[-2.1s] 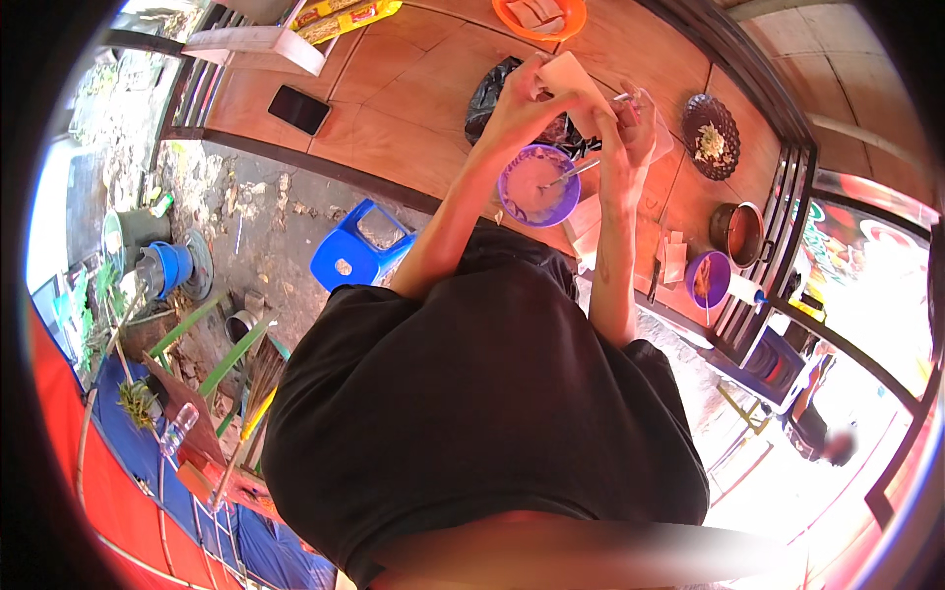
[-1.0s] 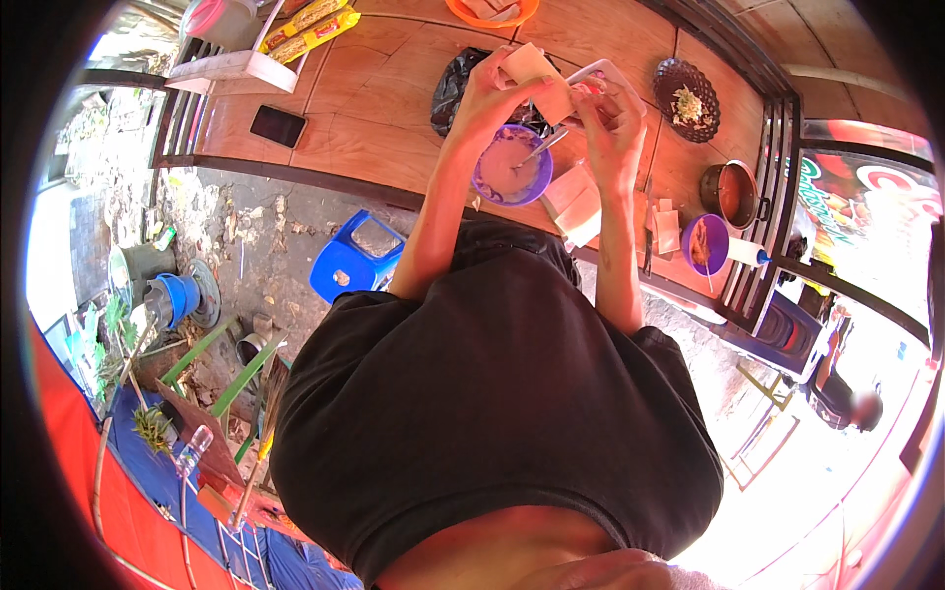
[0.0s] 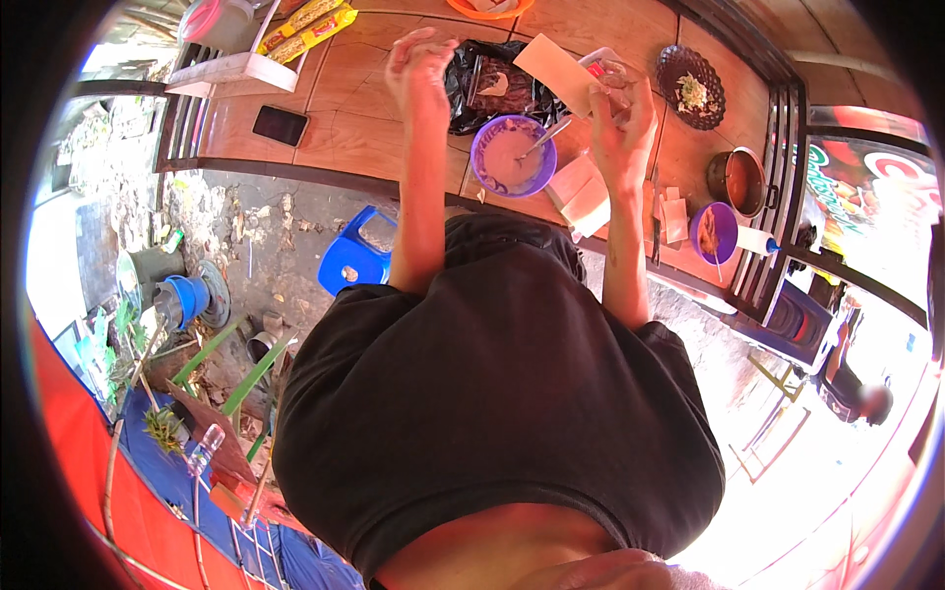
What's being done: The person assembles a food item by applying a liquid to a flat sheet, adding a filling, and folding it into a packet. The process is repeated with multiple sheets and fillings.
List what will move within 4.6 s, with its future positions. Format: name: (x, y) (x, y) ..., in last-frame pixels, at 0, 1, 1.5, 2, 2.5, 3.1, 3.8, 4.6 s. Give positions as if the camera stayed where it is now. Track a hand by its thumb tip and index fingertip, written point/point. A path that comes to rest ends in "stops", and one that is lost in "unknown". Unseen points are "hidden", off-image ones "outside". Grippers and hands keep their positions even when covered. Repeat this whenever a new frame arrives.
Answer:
beige pastry wrapper sheet: (558, 74) (490, 64) (503, 65) (478, 61) stops
metal spoon: (543, 139) (543, 139) (543, 139) (540, 143) (534, 157) (563, 161) (559, 155) (540, 161)
left hand: (417, 46)/(425, 26) (484, 43)/(495, 28) (505, 49)/(511, 33) (476, 47)/(479, 30) (475, 48)/(477, 31) (472, 47)/(477, 33) (469, 46)/(476, 29) (477, 52)/(476, 29)
right hand: (596, 86)/(604, 69) (560, 115)/(562, 101) (543, 81)/(555, 75) (552, 129)/(565, 120) (544, 151)/(542, 141) (601, 157)/(584, 157) (591, 150)/(577, 154) (543, 158)/(549, 141)

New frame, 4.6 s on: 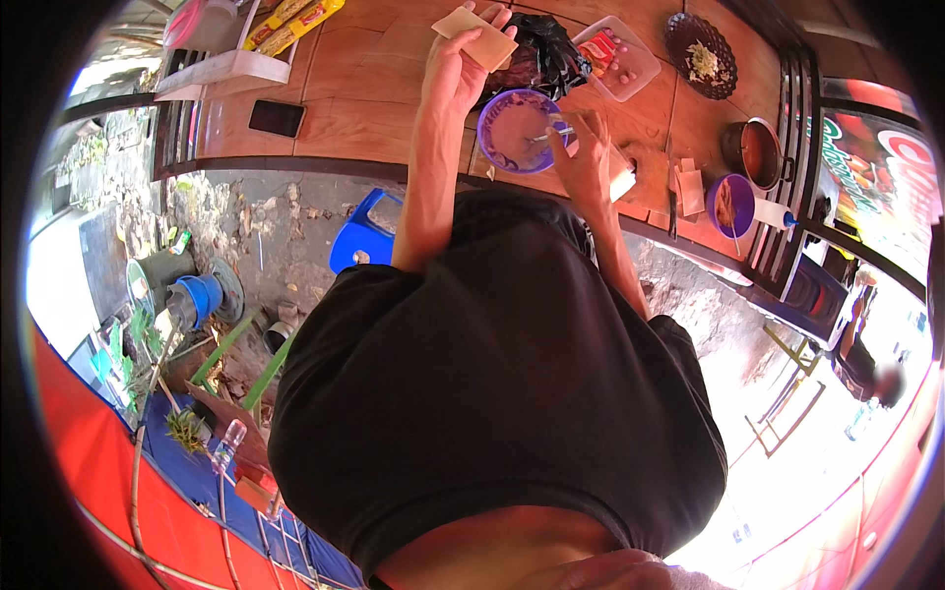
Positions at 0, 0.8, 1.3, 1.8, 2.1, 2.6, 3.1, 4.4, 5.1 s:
beige pastry wrapper sheet: (475, 38) (485, 37) (475, 35) (477, 50) (482, 55) (495, 62) (517, 63) (514, 61) (507, 55)
metal spoon: (549, 136) (564, 132) (558, 136) (568, 138) (572, 135) (590, 104) (583, 71) (577, 90) (581, 92)
left hand: (475, 26)/(472, 3) (481, 28)/(481, 2) (456, 23)/(475, 12) (493, 30)/(478, 30) (493, 39)/(488, 33) (490, 40)/(505, 37) (512, 42)/(528, 39) (500, 39)/(516, 36) (490, 32)/(501, 28)
right hand: (553, 133)/(558, 115) (533, 152)/(533, 139) (575, 123)/(569, 125) (592, 135)/(584, 133) (610, 131)/(593, 130) (659, 112)/(631, 108) (641, 75)/(621, 70) (624, 100)/(609, 90) (636, 100)/(615, 96)

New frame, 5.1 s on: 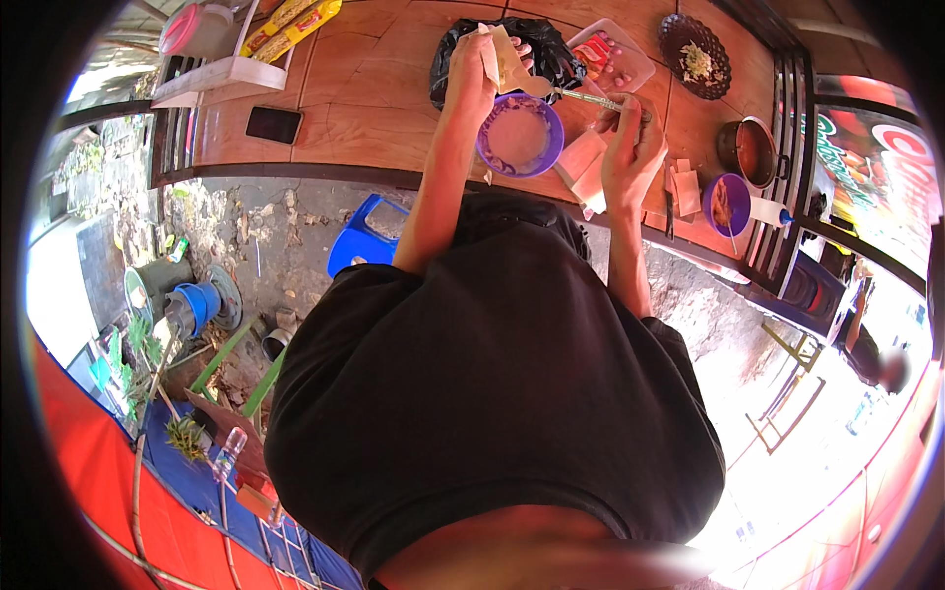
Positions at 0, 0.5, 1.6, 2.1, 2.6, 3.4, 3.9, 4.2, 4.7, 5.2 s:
beige pastry wrapper sheet: (503, 59) (514, 64) (515, 74) (500, 59) (519, 60) (541, 80) (537, 66) (535, 64) (532, 66) (537, 74)
metal spoon: (577, 96) (579, 73) (607, 52) (556, 140) stops
left hand: (486, 37)/(497, 33) (502, 39)/(521, 34) (508, 44)/(534, 52) (504, 44)/(504, 35) (522, 44)/(527, 27) (457, 25)/(433, 20) (521, 44)/(533, 44) (525, 44)/(535, 42) (527, 42)/(537, 40) (543, 59)/(548, 54)
right hand: (632, 102)/(611, 99) (629, 79)/(614, 69) (667, 72)/(640, 67) (582, 141)/(585, 132) (541, 83)/(537, 88) (556, 98)/(555, 98) (564, 89)/(560, 93) (567, 84)/(561, 87) (567, 89)/(558, 87) (558, 84)/(556, 78)

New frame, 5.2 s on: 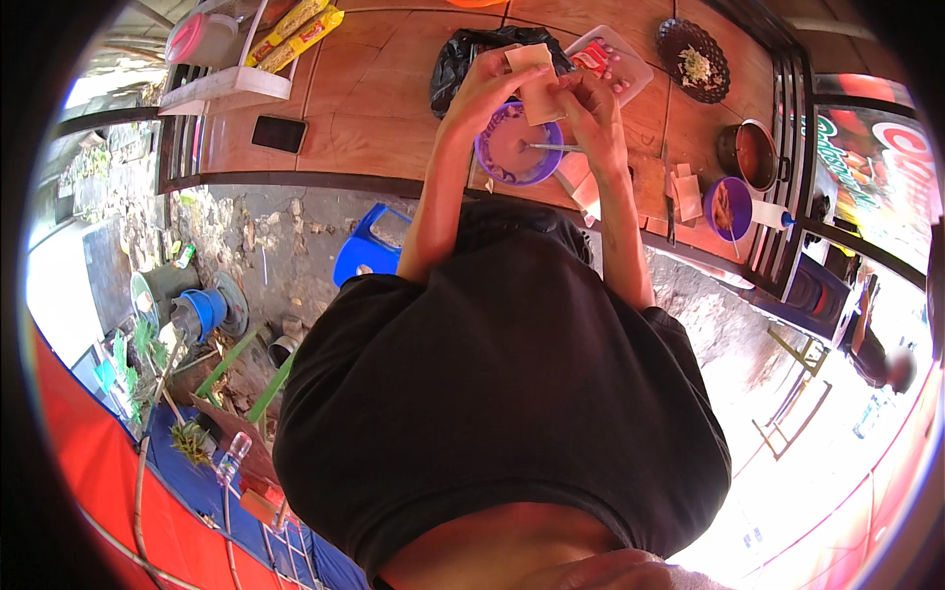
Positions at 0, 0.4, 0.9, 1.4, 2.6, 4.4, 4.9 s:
beige pastry wrapper sheet: (534, 83) (530, 77) (529, 67) (532, 74) (526, 47) stops
left hand: (539, 67)/(544, 62) (536, 65)/(538, 61) (526, 61)/(525, 50) (517, 66)/(519, 64) (532, 47)/(529, 40) (506, 46)/(511, 38) (510, 44)/(514, 38)
right hand: (556, 92)/(553, 86) (557, 92)/(552, 84) (554, 91)/(554, 75) (559, 64)/(556, 60) (566, 61)/(566, 35) (567, 112)/(550, 60) (574, 103)/(558, 54)

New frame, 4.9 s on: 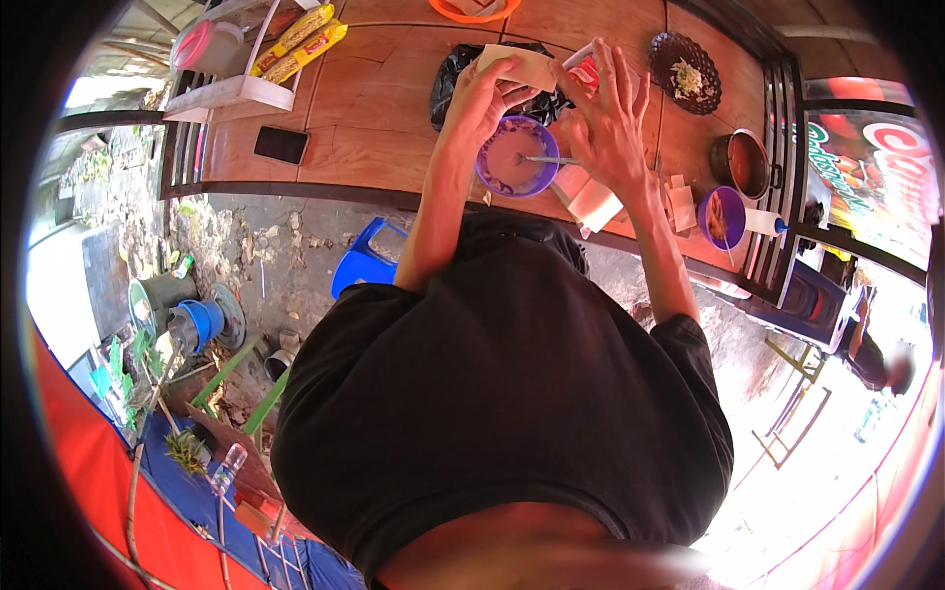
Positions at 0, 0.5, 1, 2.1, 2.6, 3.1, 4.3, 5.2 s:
beige pastry wrapper sheet: (520, 66) (520, 63) (538, 74) (538, 79) (533, 82) (533, 87) (537, 88) (516, 94)
left hand: (508, 59)/(512, 54) (508, 57)/(512, 52) (537, 71)/(537, 69) (545, 70)/(541, 75) (544, 69)/(541, 75) (542, 62)/(542, 80) (550, 68)/(549, 83) (516, 84)/(514, 66)
right hand: (569, 116)/(554, 69) (571, 92)/(573, 68) (563, 72)/(571, 63) (567, 80)/(565, 59) (568, 94)/(550, 65) (555, 96)/(550, 77) (561, 85)/(560, 85) (553, 82)/(545, 61)

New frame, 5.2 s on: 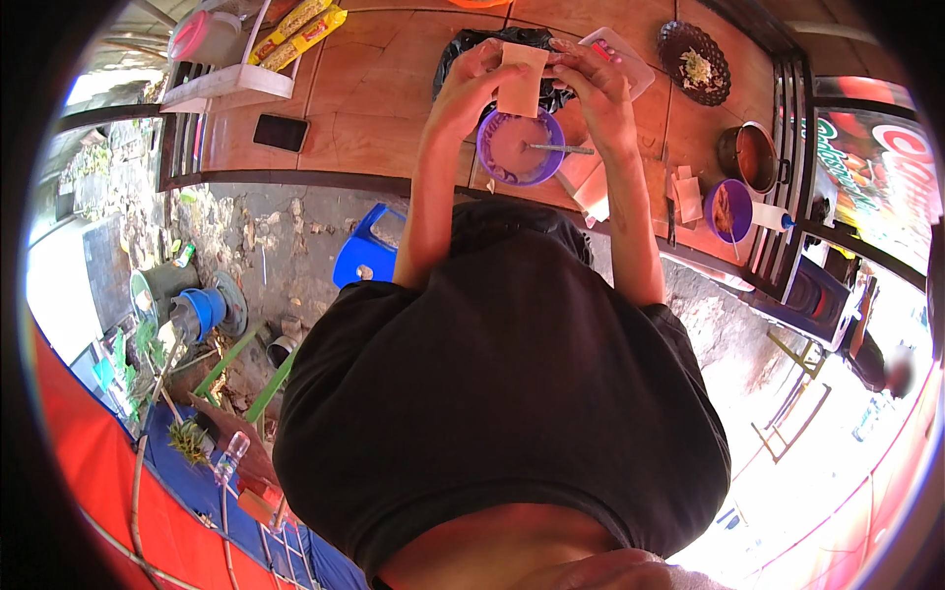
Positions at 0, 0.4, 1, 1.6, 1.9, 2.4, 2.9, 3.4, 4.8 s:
beige pastry wrapper sheet: (521, 80) (520, 75) (535, 70) (495, 76) (477, 79) (492, 87) (484, 87) (503, 118) (502, 112)
metal spoon: (557, 147) (557, 147) (557, 147) (557, 147) (559, 148) (538, 137) (545, 136) (570, 132) (548, 155)
left hand: (521, 70)/(519, 51) (515, 63)/(515, 46) (519, 63)/(509, 42) (493, 70)/(489, 68) (474, 73)/(466, 66) (488, 80)/(485, 78) (478, 80)/(474, 77) (500, 111)/(506, 101) (500, 102)/(505, 93)
right hand: (559, 68)/(552, 46) (559, 69)/(560, 50) (560, 79)/(568, 66) (553, 108)/(554, 93) (571, 157)/(580, 148) (556, 133)/(557, 132) (565, 146)/(560, 137) (611, 135)/(596, 135) (568, 148)/(564, 143)

